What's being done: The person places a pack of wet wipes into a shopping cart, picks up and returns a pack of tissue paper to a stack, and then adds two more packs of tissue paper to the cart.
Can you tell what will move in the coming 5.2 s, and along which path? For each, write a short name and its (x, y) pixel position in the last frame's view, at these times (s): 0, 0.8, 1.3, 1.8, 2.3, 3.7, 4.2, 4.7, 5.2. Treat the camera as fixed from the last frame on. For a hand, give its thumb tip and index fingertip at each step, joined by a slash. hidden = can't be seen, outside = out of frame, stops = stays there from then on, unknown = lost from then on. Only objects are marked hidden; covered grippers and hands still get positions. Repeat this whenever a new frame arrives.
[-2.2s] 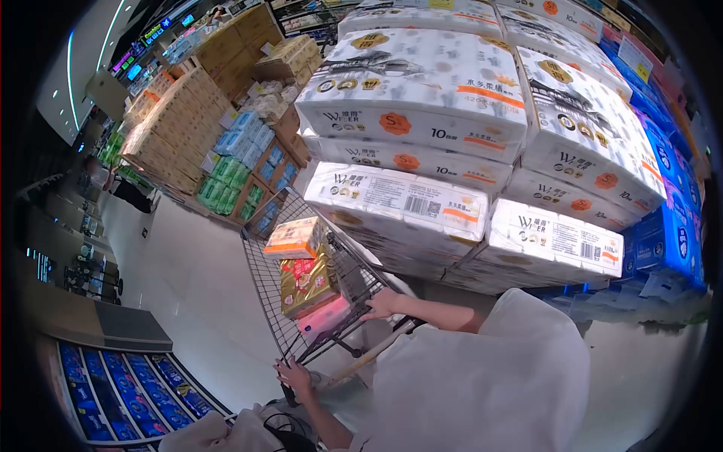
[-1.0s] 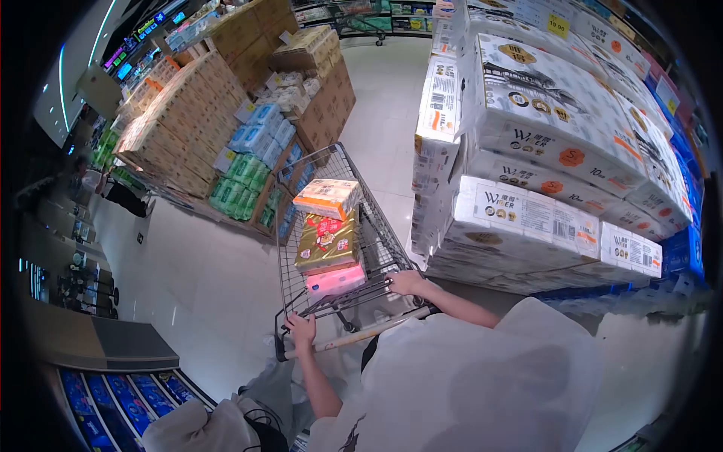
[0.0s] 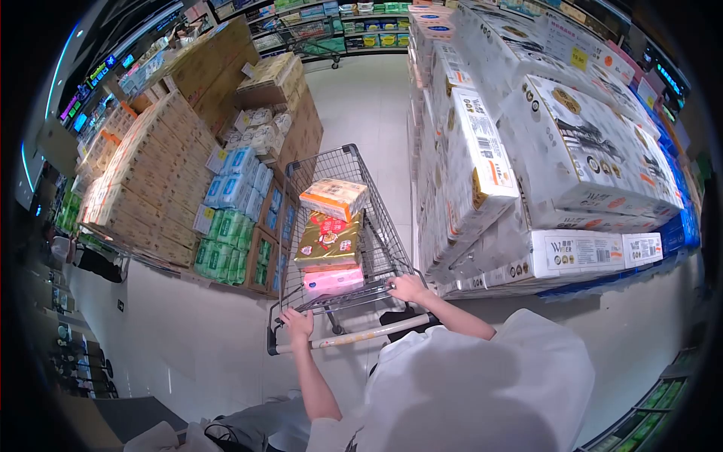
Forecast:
metal wire shopping cart: (339, 240) (323, 204) (313, 184) (303, 175) (302, 168) (310, 160) (310, 159) (312, 162) (313, 165)
left hand: (311, 312)/(289, 308) (285, 260)/(283, 257) (281, 234)/(275, 229) (278, 212)/(273, 207) (281, 210)/(273, 198) stops
right hand: (388, 293)/(389, 286) (367, 250)/(372, 244) (357, 229)/(362, 225) (344, 210)/(350, 207) (338, 205)/(347, 203) stops

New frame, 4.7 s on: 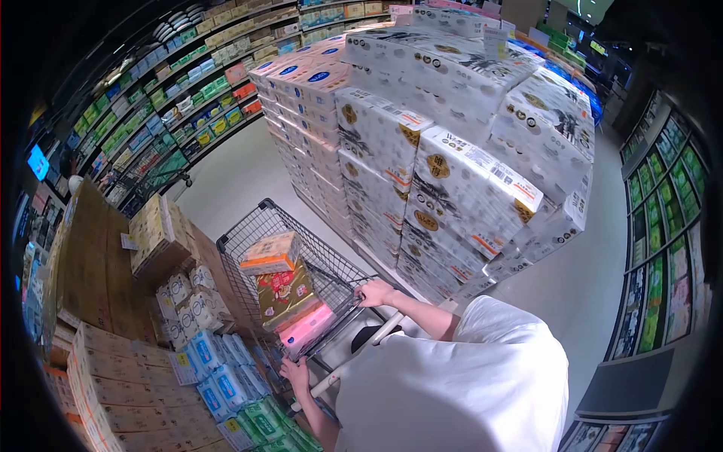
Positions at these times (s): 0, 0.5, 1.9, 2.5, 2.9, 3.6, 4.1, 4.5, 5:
metal wire shopping cart: (294, 292) (297, 294) (298, 292) (277, 300) (270, 304) (274, 301) (282, 305) (283, 312) (290, 318)
left hand: (305, 359)/(287, 355) (304, 360)/(287, 357) (309, 363)/(291, 360) (310, 360)/(291, 360) (304, 357)/(284, 359) (302, 355)/(284, 355) (309, 359)/(291, 358) (316, 366)/(297, 368) (328, 373)/(307, 374)
right hand: (356, 305)/(358, 295) (359, 307)/(358, 296) (363, 309)/(362, 299) (357, 309)/(358, 298) (358, 304)/(355, 296) (356, 300)/(354, 294) (358, 308)/(360, 298) (373, 311)/(365, 303) (382, 315)/(375, 307)

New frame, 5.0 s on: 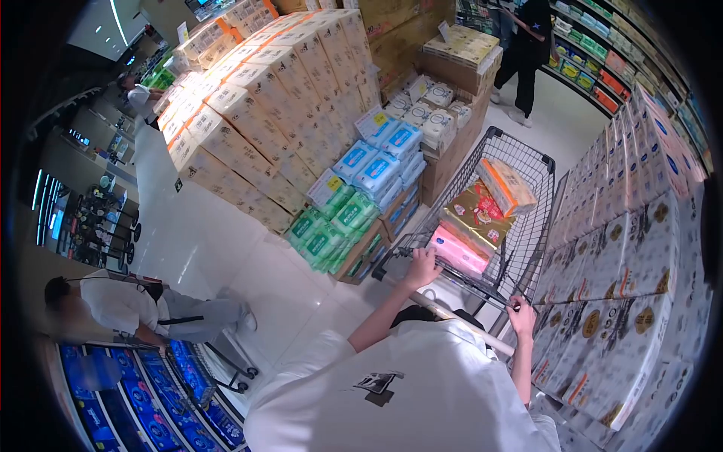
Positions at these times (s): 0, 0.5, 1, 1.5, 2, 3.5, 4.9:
metal wire shopping cart: (486, 217) (493, 239) (494, 271) (489, 298) (480, 323) (456, 388) (418, 400)
left hand: (440, 269)/(433, 249) (441, 290)/(432, 269) (435, 320)/(425, 300) (426, 352)/(415, 335) (421, 383)/(409, 371) (415, 441)/(403, 435) (410, 441)/(398, 439)
right hand: (509, 308)/(513, 299) (511, 322)/(515, 317) (508, 344)/(512, 340) (501, 369)/(505, 364) (495, 392)/(500, 388) (488, 428)/(490, 423) (468, 421)/(470, 408)

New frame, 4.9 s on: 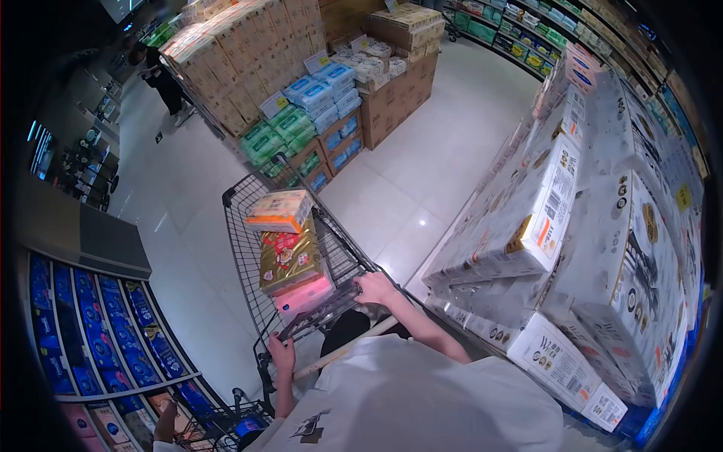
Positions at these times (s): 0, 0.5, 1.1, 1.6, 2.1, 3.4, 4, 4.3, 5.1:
metal wire shopping cart: (299, 260) (281, 249) (261, 245) (242, 231) (230, 212) (212, 182) (205, 171) stops
cream and orange tissue paper pack: (190, 68) (190, 68) (190, 68) (190, 68) (190, 68) (190, 68) (220, 72) (220, 73) (211, 86)
left hand: (290, 337)/(277, 332) (278, 329)/(265, 325) (255, 314)/(242, 311) (233, 291)/(221, 289) (213, 263)/(203, 261) (183, 208)/(177, 211) (177, 156)/(180, 156) (196, 101)/(211, 105) (193, 93)/(205, 90)
right hand: (354, 297)/(357, 284) (330, 277)/(333, 265) (292, 262)/(299, 250) (273, 240)/(272, 233) (247, 214)/(254, 208) (182, 101)/(184, 93) (183, 73)/(184, 56) (182, 75)/(182, 59) (169, 93)/(171, 74)

